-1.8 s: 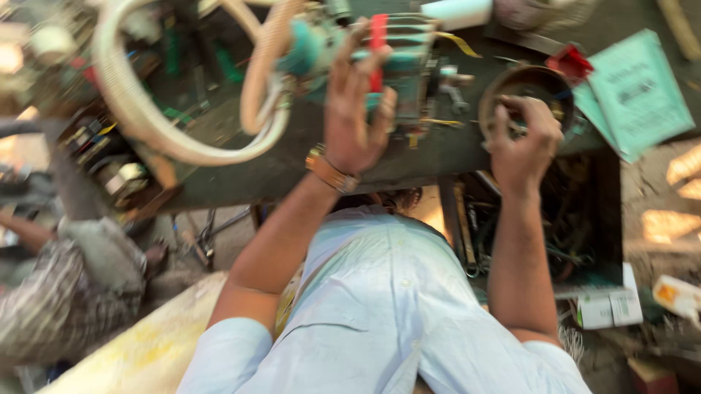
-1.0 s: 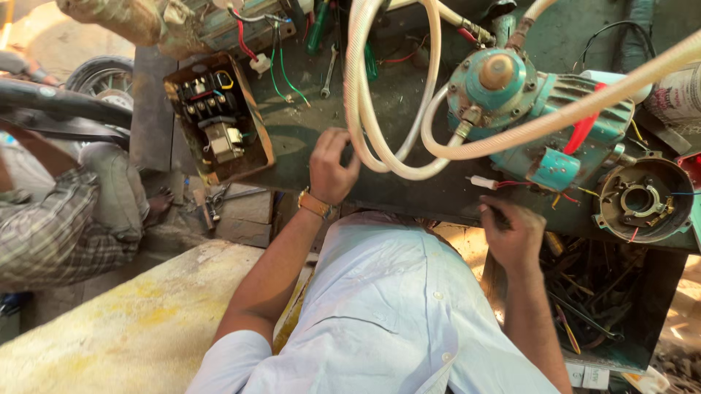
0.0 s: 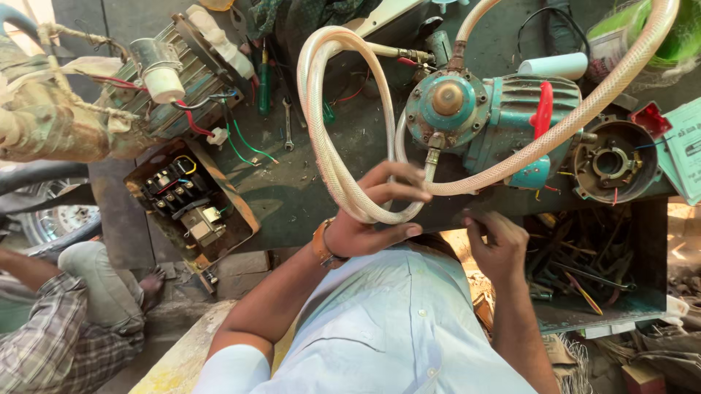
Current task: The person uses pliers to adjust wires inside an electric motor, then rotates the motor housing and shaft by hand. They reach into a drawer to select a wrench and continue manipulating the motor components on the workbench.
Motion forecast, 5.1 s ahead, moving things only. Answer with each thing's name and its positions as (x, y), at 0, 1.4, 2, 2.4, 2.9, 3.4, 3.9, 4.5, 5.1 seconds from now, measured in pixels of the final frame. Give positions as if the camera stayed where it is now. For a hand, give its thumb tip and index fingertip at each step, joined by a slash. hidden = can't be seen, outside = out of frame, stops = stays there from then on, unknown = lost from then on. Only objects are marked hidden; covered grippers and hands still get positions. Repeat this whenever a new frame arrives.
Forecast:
teal electric motor pump with attached hose: (509, 118) (490, 116) (489, 118) (489, 114) (487, 115) (489, 116) (487, 117) (468, 117) (464, 161)
small red plastic box: (651, 120) (628, 121) (629, 167) (594, 165) stops
left hand: (424, 232)/(428, 195) (451, 183)/(433, 181) (449, 183)/(430, 180) (452, 187)/(433, 180) (448, 188)/(429, 182) (453, 183)/(435, 183) (453, 184)/(435, 179) (443, 184)/(431, 183) (453, 223)/(428, 224)
right hand: (469, 218)/(470, 212) (649, 123)/(653, 116) (653, 172)/(652, 165) (611, 168)/(610, 164) (621, 172)/(623, 168) (626, 168)/(626, 163) (600, 142)/(587, 139) (583, 119)/(569, 143) (569, 156)/(563, 177)

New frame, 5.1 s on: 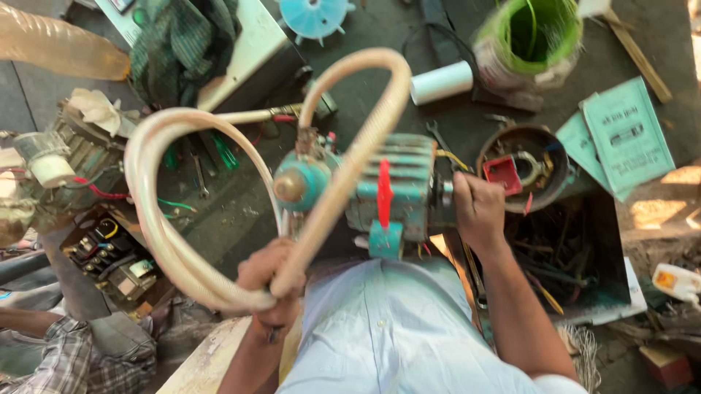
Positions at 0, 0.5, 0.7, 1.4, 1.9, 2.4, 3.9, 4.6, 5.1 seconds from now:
white cylindrical capacitor: (440, 82) (440, 82) (440, 82) (440, 82) (440, 82) (440, 82) (586, 156) (545, 159) (532, 109)
left hand: (299, 277)/(295, 273) (308, 269)/(292, 277) (309, 268)/(293, 276) (305, 261)/(292, 274) (295, 263)/(294, 268) (301, 262)/(300, 258) stops
right hand: (459, 174)/(464, 194) (466, 182)/(459, 198) (471, 186)/(454, 190) (466, 183)/(453, 190) (460, 178)/(459, 192) (501, 137)/(506, 143) (559, 164)/(610, 139) (554, 167)/(565, 151) (548, 195)/(579, 176)

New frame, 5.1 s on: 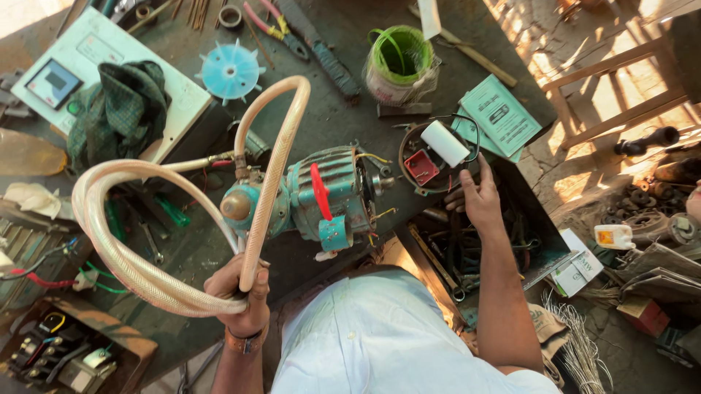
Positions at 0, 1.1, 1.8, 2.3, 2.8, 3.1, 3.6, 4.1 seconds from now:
teal electric motor pump with attached hose: (309, 195) (306, 193) (308, 196) (305, 200) (311, 195) (309, 197) (333, 190) (327, 200)
round metal motor end cover: (434, 158) (433, 156) (414, 120) stops
left hand: (265, 271)/(264, 270) (264, 273)/(263, 268) (265, 271)/(264, 263) (249, 315)/(242, 271) (223, 250)/(205, 205) (257, 243)/(226, 189) (308, 237)/(278, 186) (320, 277)/(300, 237)
right hand: (462, 173)/(480, 154) (450, 176)/(455, 163) (437, 143)/(460, 129) (343, 205)/(344, 176) (311, 208)/(303, 174) (325, 208)/(322, 165) (366, 202)/(353, 146) (365, 207)/(335, 158)

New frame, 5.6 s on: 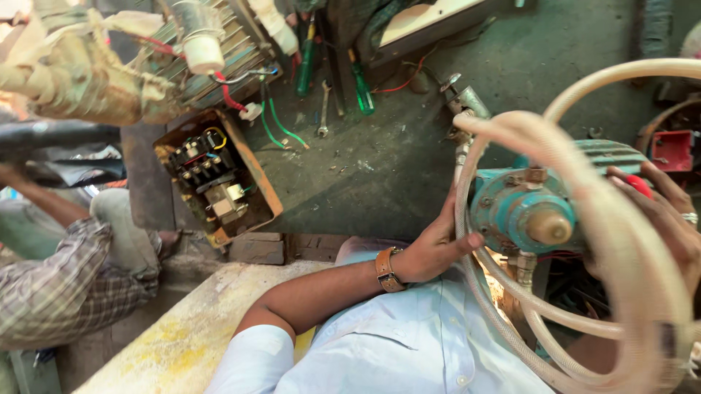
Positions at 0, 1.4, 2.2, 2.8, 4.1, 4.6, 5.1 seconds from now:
teal electric motor pump with attached hose: (570, 197) (511, 146) (523, 150) (523, 150) (520, 150) (553, 161) (562, 163)
left hand: (484, 243)/(472, 175) (399, 91)/(420, 90) (432, 194)/(440, 189) (402, 240)/(395, 239) (577, 194)/(607, 141) (580, 199)/(619, 147) (585, 197)/(604, 154)
right hand: (603, 230)/(617, 190) (620, 203)/(635, 175) (685, 253)/(681, 238) (644, 207)/(641, 199) (567, 221)/(567, 229) (641, 228)/(623, 198) (606, 217)/(625, 191)

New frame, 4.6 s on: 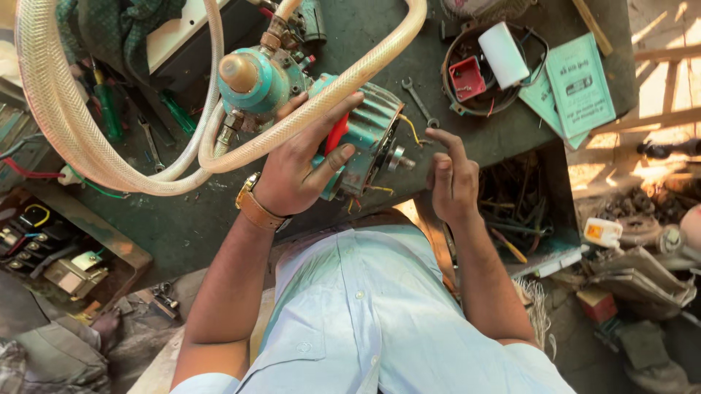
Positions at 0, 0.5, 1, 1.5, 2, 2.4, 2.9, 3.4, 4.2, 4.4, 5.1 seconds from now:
left hand: (354, 152)/(358, 96) (354, 149)/(355, 106) (357, 148)/(358, 109) (354, 150)/(356, 110) (354, 152)/(354, 107) (354, 154)/(356, 110) (356, 154)/(358, 110) (350, 151)/(353, 108) (354, 144)/(359, 107) (357, 141)/(361, 104) (372, 153)/(365, 124)
right hand: (441, 155)/(430, 134) (428, 155)/(431, 127) (443, 162)/(436, 128) (435, 168)/(444, 119) (421, 156)/(432, 118) (402, 172)/(401, 142) (394, 179)/(391, 160) (429, 157)/(425, 149) (580, 165)/(568, 168) (561, 155)/(552, 159) (511, 232)/(501, 231)

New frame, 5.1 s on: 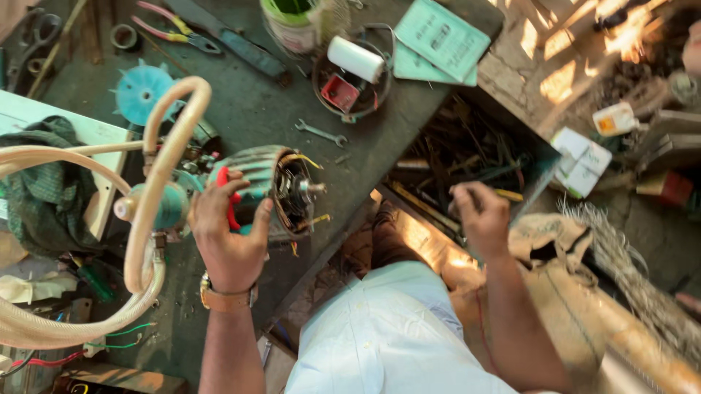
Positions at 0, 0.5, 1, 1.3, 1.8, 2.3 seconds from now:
teal electric motor pump with attached hose: (230, 197) (246, 191) (233, 194) (238, 195) (249, 193) (227, 202)
left hand: (269, 202)/(246, 185) (271, 195)/(242, 181) (238, 209)/(222, 207) (235, 207)/(221, 206) (244, 197)/(223, 196) (218, 203)/(209, 231)
right hand: (456, 188)/(452, 190) outside/(566, 2) outside (565, 91)/(553, 86) (530, 138)/(532, 139) (536, 137)/(537, 134)

